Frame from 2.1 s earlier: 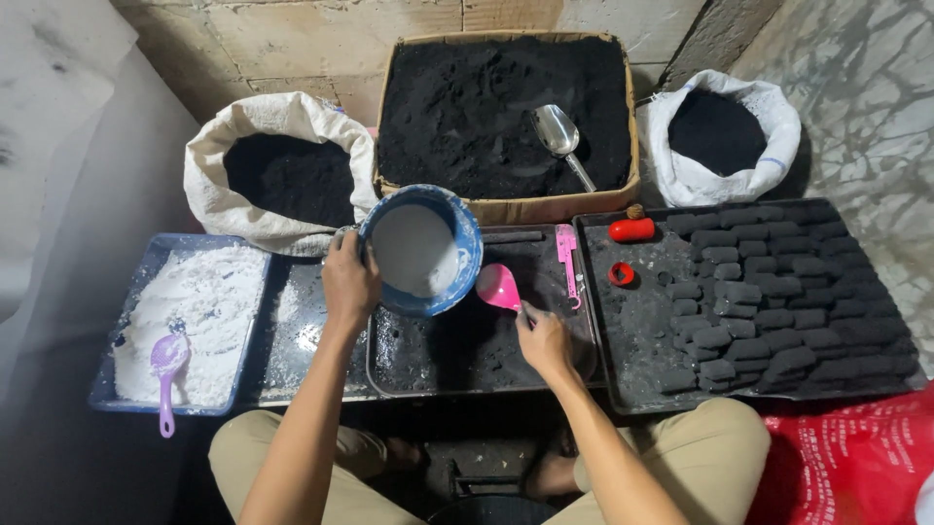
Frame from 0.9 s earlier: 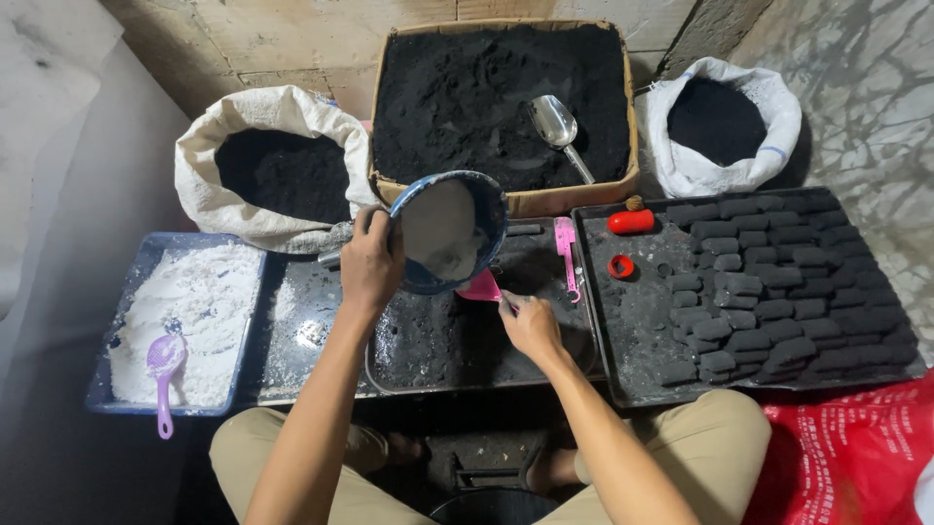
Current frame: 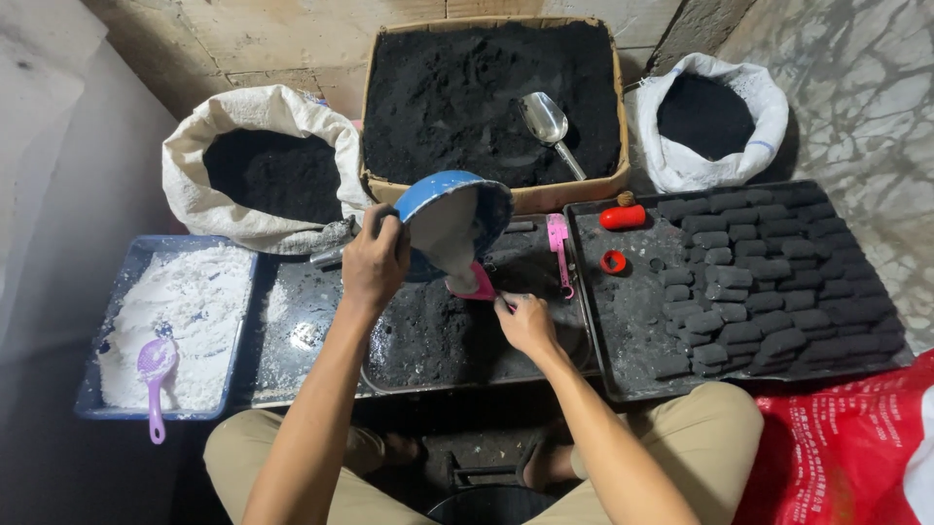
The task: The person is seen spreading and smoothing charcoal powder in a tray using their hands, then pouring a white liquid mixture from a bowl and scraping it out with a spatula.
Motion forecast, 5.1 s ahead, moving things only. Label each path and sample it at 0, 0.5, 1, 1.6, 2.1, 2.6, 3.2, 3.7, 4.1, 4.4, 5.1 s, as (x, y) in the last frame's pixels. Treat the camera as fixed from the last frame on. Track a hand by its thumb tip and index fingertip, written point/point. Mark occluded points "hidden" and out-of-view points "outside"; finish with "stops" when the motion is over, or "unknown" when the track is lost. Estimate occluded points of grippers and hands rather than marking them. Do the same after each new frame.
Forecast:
blue plastic bowl: (450, 227) (433, 231) (413, 232) (338, 259) (291, 312) (288, 325) stops
pink plastic scoop: (476, 284) (470, 283) (471, 286) (483, 287) (488, 285) (487, 281) (479, 284) (368, 287) (312, 328) stops
small heap of charcoal powder mix: (461, 330) (461, 330) (461, 330) (461, 330) (461, 330) (461, 330) (461, 330) (461, 330) (461, 330) (461, 330) (463, 311)
left hand: (404, 223)/(397, 237) (386, 231)/(379, 246) (370, 239)/(367, 246) (287, 281)/(288, 289) (241, 347)/(245, 359) (257, 367)/(237, 373) (263, 372)/(244, 377) (366, 396)/(371, 399) (387, 404)/(382, 391) (441, 375)/(405, 327) (461, 354)/(425, 295)
right hand: (496, 298)/(498, 295) (488, 299)/(488, 294) (491, 302)/(488, 298) (503, 303)/(500, 298) (505, 308)/(502, 301) (508, 303)/(506, 295) (497, 310)/(488, 291) (375, 305)/(376, 291) (317, 339)/(323, 324) (500, 312)/(506, 286) (463, 367)/(496, 294)

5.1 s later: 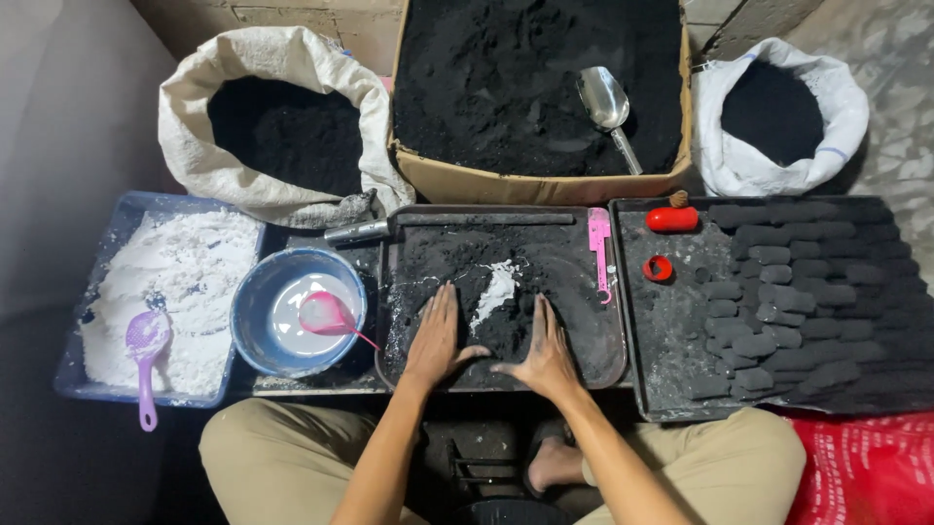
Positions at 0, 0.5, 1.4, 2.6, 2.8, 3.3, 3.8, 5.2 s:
small heap of charcoal powder mix: (495, 311) (499, 303) (502, 291) (499, 303) (501, 307) (503, 306) (498, 303) (496, 307)
left hand: (491, 359)/(455, 291) (487, 325)/(460, 294) (479, 250)/(467, 240) (506, 288)/(499, 267) (495, 289)/(496, 275) (493, 287)/(492, 262) (483, 273)/(486, 280) (504, 302)/(497, 279)
right hand: (492, 373)/(535, 297) (498, 347)/(531, 315) (529, 247)/(532, 233) (514, 322)/(507, 282) (503, 325)/(510, 287) (496, 309)/(508, 282) (514, 323)/(509, 285) (503, 327)/(498, 288)

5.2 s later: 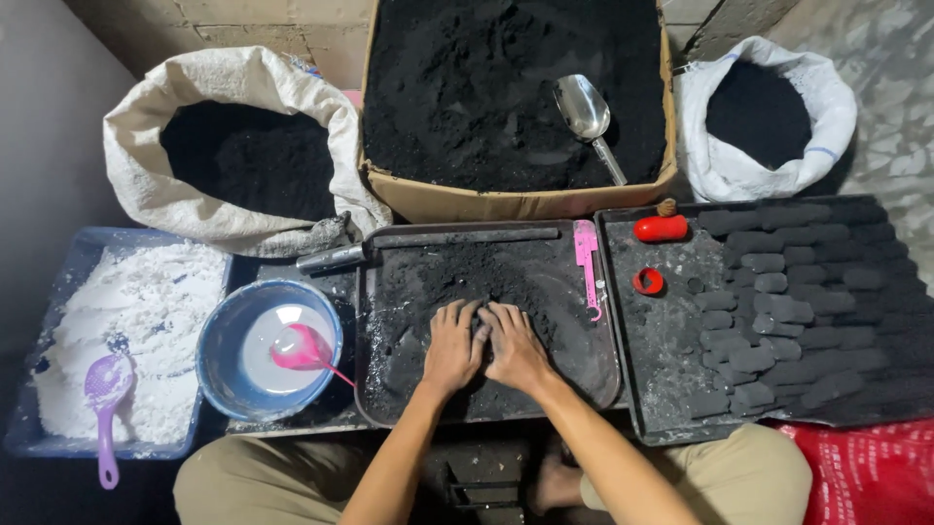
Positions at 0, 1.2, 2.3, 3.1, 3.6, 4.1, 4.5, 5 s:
left hand: (487, 328)/(480, 303) (488, 322)/(476, 294) (472, 297)/(475, 276) (456, 299)/(459, 280) (463, 292)/(465, 298) (464, 291)/(464, 291) (466, 292)/(465, 290) (475, 299)/(483, 293)
right hand: (488, 353)/(480, 312) (483, 348)/(480, 303) (470, 331)/(477, 279) (463, 371)/(482, 303) (482, 339)/(483, 309) (469, 354)/(472, 309) (473, 366)/(496, 290) (500, 343)/(481, 297)

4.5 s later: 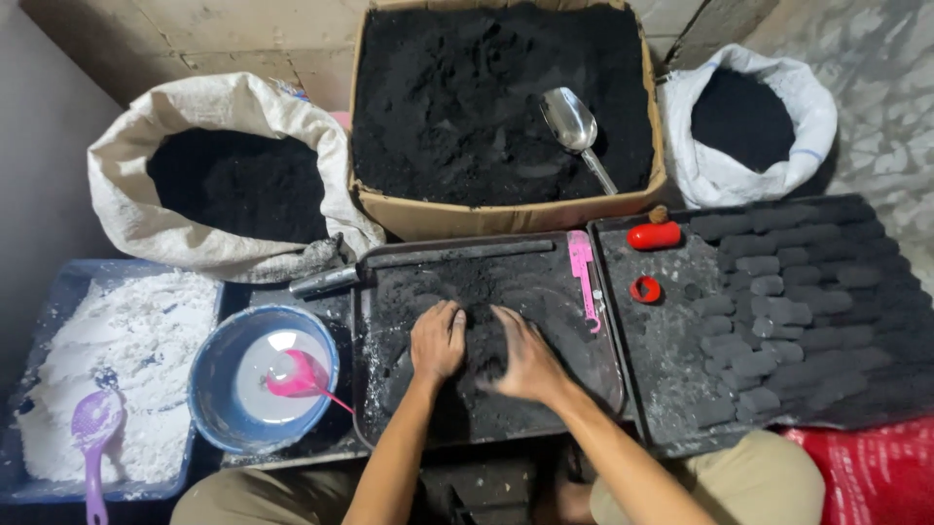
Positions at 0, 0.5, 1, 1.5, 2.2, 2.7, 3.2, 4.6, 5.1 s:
left hand: (462, 311)/(461, 308) (472, 317)/(479, 311) (469, 315)/(466, 311) (463, 322)/(458, 303) (462, 313)/(459, 307) (506, 355)/(477, 312) (470, 348)/(466, 331) (467, 344)/(456, 345) (465, 339)/(467, 308)
right hand: (472, 386)/(492, 307) (498, 361)/(477, 314) (501, 341)/(487, 309) (468, 376)/(473, 295) (464, 375)/(475, 308) (470, 380)/(480, 312) (490, 361)/(487, 337) (513, 376)/(510, 336) (520, 337)/(507, 301)

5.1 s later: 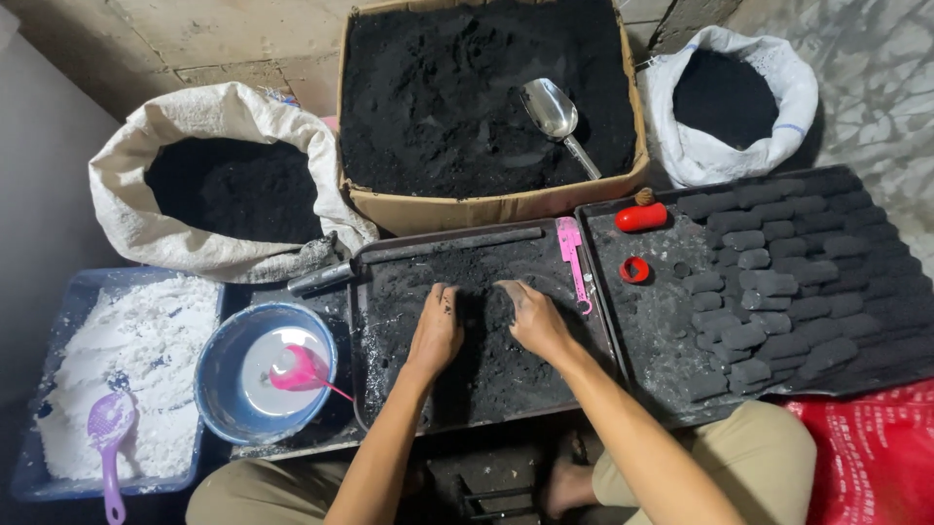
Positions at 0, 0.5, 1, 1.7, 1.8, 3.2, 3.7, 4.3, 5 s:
left hand: (458, 324)/(458, 294) (471, 306)/(468, 289) (482, 336)/(466, 291) (439, 326)/(452, 296) (439, 322)/(448, 298) (444, 329)/(445, 309) (449, 325)/(450, 311) (467, 335)/(467, 324) (471, 321)/(471, 292)
right hand: (511, 319)/(497, 286) (494, 305)/(492, 288) (477, 367)/(488, 304) (515, 320)/(504, 293) (513, 315)/(507, 296) (517, 314)/(511, 302) (518, 314)/(517, 307) (500, 357)/(492, 344) (479, 331)/(480, 297)

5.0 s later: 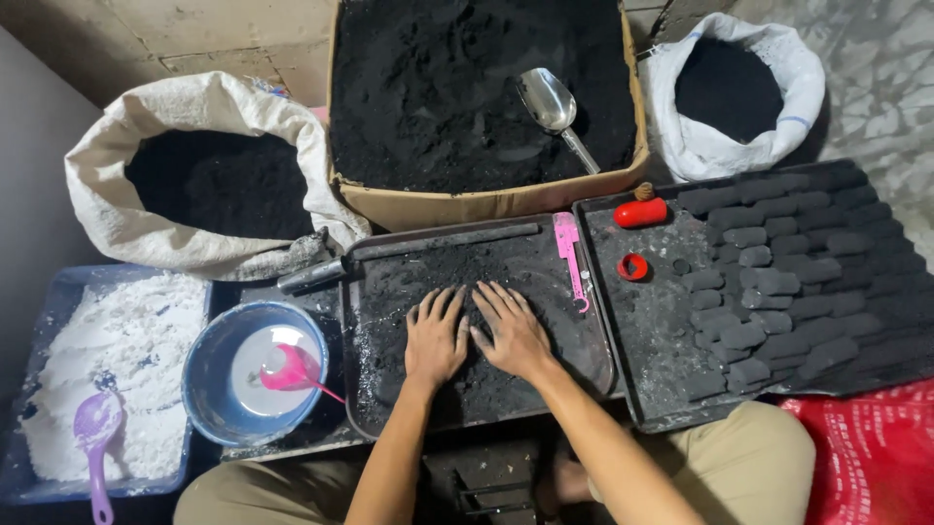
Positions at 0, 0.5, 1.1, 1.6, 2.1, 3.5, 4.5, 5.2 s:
left hand: (464, 319)/(464, 290) (457, 317)/(448, 321) (459, 317)/(457, 299) (466, 323)/(451, 297) (454, 322)/(454, 309) (455, 316)/(452, 305) (470, 320)/(452, 290) (464, 326)/(456, 304)
right hand: (472, 330)/(473, 294) (465, 359)/(469, 301) (478, 333)/(471, 301) (468, 346)/(456, 308) (473, 365)/(475, 300) (480, 298)/(487, 281) (479, 363)/(477, 296) (483, 345)/(473, 310)

